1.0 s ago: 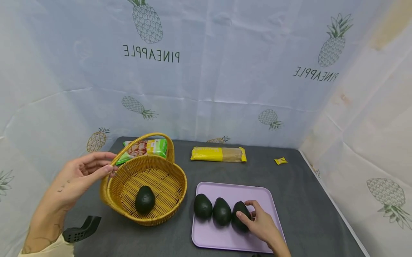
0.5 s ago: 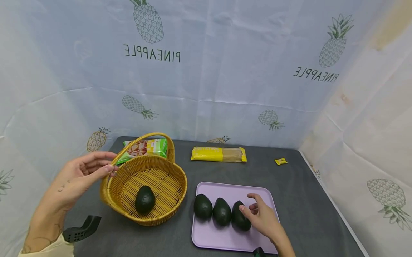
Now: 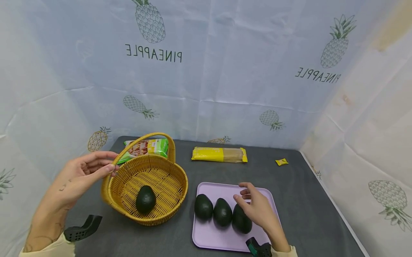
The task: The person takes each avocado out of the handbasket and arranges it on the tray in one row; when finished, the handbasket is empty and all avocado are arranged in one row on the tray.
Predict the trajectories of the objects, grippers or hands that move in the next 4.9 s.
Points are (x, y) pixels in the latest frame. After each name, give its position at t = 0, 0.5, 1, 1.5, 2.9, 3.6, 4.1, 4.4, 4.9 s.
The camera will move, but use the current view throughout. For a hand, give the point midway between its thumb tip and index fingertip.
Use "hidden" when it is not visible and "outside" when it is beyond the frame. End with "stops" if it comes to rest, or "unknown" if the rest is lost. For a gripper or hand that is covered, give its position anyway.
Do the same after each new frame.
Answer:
dark green avocado: (145, 199) (145, 199) (145, 199) (145, 199) (143, 201) (146, 204) (153, 198) (162, 188) (173, 178)
right hand: (236, 194) (206, 181) (181, 176) (163, 182) (135, 202) (136, 206) (144, 198) (154, 187) (166, 175)

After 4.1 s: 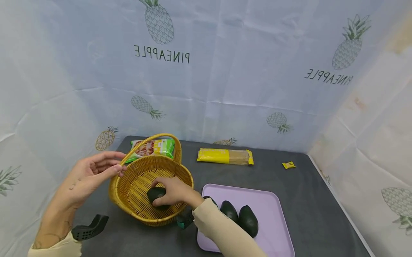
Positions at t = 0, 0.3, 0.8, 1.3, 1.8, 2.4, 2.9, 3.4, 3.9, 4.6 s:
dark green avocado: (158, 198) (168, 189) (179, 179) (194, 175) (222, 172) (239, 174) (251, 181) (265, 192) (267, 209) (266, 218)
right hand: (150, 198) (160, 188) (173, 176) (190, 171) (218, 168) (236, 170) (250, 177) (264, 187) (265, 204) (264, 214)

